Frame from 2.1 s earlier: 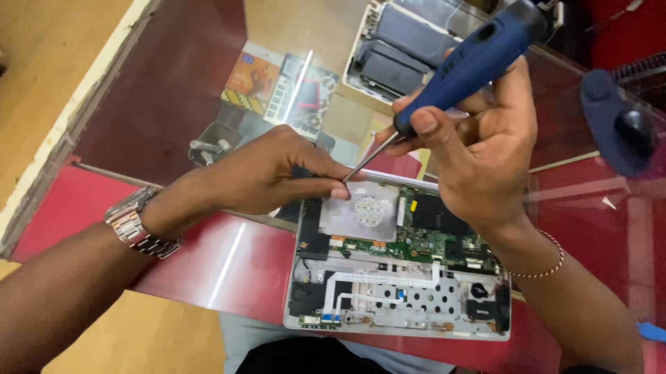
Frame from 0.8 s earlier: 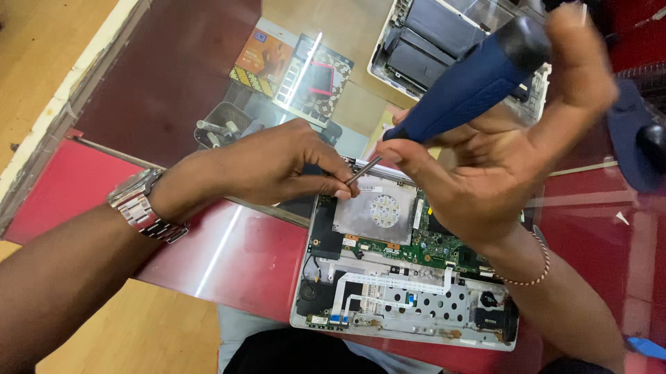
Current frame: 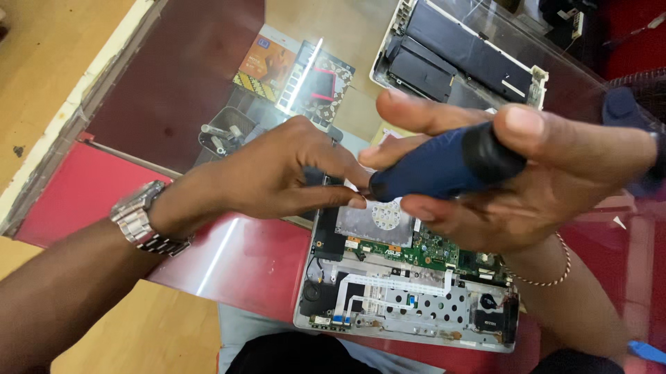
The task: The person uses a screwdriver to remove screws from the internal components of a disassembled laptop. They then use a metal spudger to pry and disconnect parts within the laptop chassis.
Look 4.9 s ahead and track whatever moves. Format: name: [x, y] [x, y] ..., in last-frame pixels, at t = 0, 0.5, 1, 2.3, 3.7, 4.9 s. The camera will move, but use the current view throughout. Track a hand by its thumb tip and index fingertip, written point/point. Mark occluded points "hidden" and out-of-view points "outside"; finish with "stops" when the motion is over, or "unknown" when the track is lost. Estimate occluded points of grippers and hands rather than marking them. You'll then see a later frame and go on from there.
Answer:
blue-handled screwdriver: [427, 169] [432, 156] [442, 169] [663, 171] [662, 234] [472, 139]
left hand: [365, 209]/[383, 197] [374, 212]/[353, 192] [379, 215]/[358, 197] [327, 201]/[328, 200] [340, 188]/[314, 180] [348, 207]/[353, 200]
right hand: [478, 123]/[427, 113] [425, 166]/[518, 62] [365, 225]/[448, 68] outside outside [428, 173]/[566, 84]

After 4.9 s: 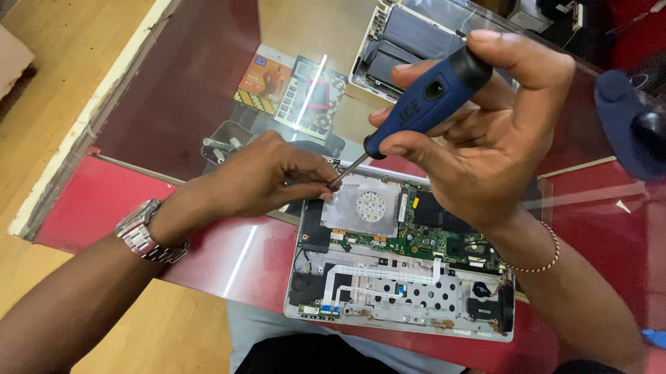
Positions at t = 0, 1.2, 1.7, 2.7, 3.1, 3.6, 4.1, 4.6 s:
blue-handled screwdriver: [414, 112] [370, 114] [389, 121] [594, 105] outside outside outside outside
left hand: [333, 197]/[338, 191] [342, 195]/[327, 181] [351, 198]/[328, 177] [362, 192]/[360, 192] [395, 196]/[402, 189] [526, 198]/[528, 196] [532, 216]/[540, 213] [529, 188]/[531, 173]
right hand: [386, 150]/[479, 52] [332, 167]/[403, 55] [360, 145]/[427, 50] [548, 115]/outside outside outside outside outside

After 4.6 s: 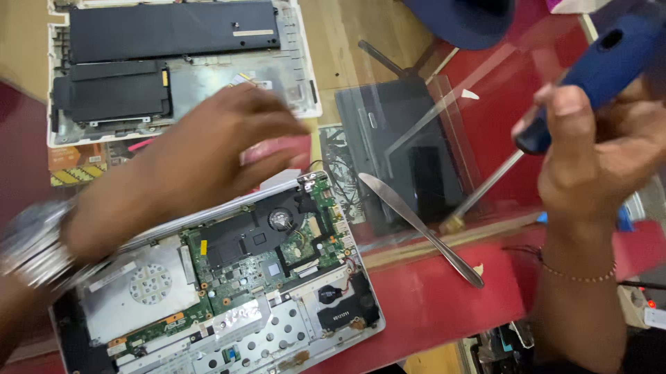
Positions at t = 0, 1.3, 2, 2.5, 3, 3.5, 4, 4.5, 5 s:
blue-handled screwdriver: [588, 81] [456, 122] [402, 78] [229, 73] [207, 87] [95, 168] [57, 197] [70, 162] [45, 152]
left hand: [301, 165]/[310, 136] [163, 339]/[138, 321] [145, 278]/[162, 234] [200, 218]/[207, 205] [204, 221]/[215, 205] [200, 227]/[205, 221] [202, 224]/[201, 209] [184, 220]/[190, 198] [211, 205]/[164, 207]
right hand: [562, 88]/[554, 98] [438, 131]/[448, 77] [419, 91]/[416, 77] [214, 102]/outside [194, 111]/[233, 1] [106, 206]/[92, 87] [116, 248]/[25, 116] [105, 197]/[42, 78] [35, 208]/[22, 55]

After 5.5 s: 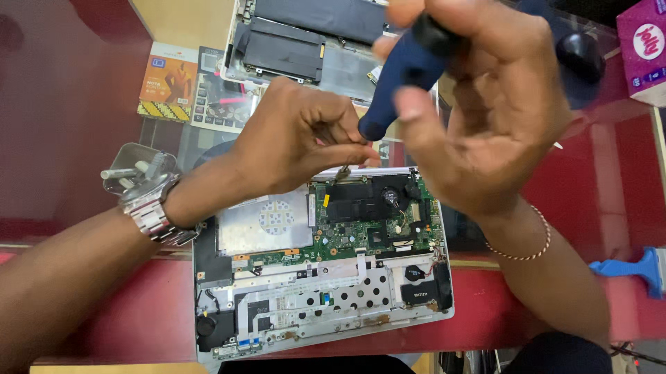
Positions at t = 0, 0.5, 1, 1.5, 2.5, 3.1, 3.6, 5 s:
blue-handled screwdriver: [401, 75] [408, 85] [466, 85] [444, 95] [440, 92] [405, 90] [406, 95] [439, 89]
left hand: [383, 162]/[360, 157] [367, 166]/[369, 152] [351, 185]/[359, 160] [349, 179]/[353, 172] [348, 179]/[352, 172] [365, 169]/[354, 167] [369, 171]/[352, 166] [353, 167]/[370, 155]
right hand: [394, 89]/[448, 16] [361, 127]/[447, 22] [422, 100]/[576, 24] [402, 120]/[522, 32] [399, 112]/[516, 34] [371, 115]/[455, 38] [375, 117]/[432, 20] [394, 111]/[500, 26]

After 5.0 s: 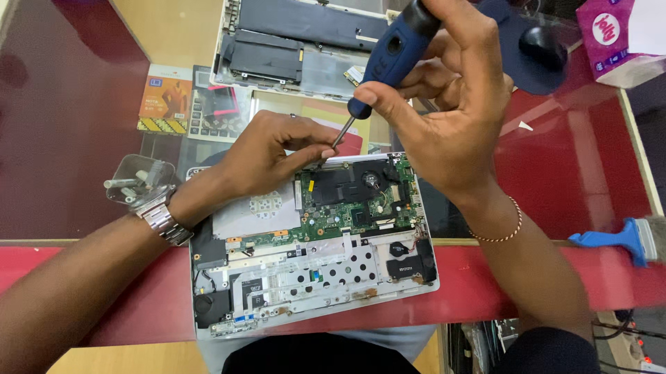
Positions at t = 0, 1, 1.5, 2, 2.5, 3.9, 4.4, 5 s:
blue-handled screwdriver: [385, 64] [380, 81] [368, 77] [351, 72] [466, 31] [560, 113] [464, 63] [387, 56]
left hand: [332, 152]/[346, 140] [333, 159]/[335, 148] [335, 153]/[336, 145] [344, 153]/[319, 145] [322, 172]/[328, 169] [295, 158]/[313, 149] [327, 165]/[332, 151] [325, 169]/[332, 161]
right hand: [353, 88]/[420, 7] [361, 102]/[409, 14] [329, 103]/[384, 18] [330, 98]/[381, 12] [452, 25]/outside [561, 103]/[638, 67] [447, 77]/[543, 12] [367, 76]/outside

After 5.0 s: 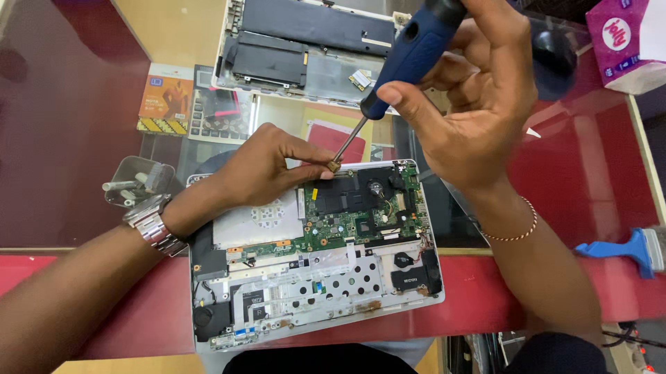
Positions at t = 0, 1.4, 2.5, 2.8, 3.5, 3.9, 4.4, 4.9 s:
blue-handled screwdriver: [402, 64] [392, 78] [362, 87] [351, 80] [592, 61] [615, 119] [613, 126] [633, 128]
left hand: [331, 177]/[339, 168] [331, 175]/[338, 167] [332, 164]/[353, 148] [344, 168]/[327, 163] [322, 164]/[330, 145] [421, 155]/[424, 143] [455, 155]/[446, 155] [441, 159]/[438, 164]
right hand: [379, 84]/outside [365, 101]/[443, 12] [353, 118]/[388, 25] [336, 109]/[387, 18] [556, 53]/outside [641, 110]/outside [633, 115]/outside [655, 114]/outside

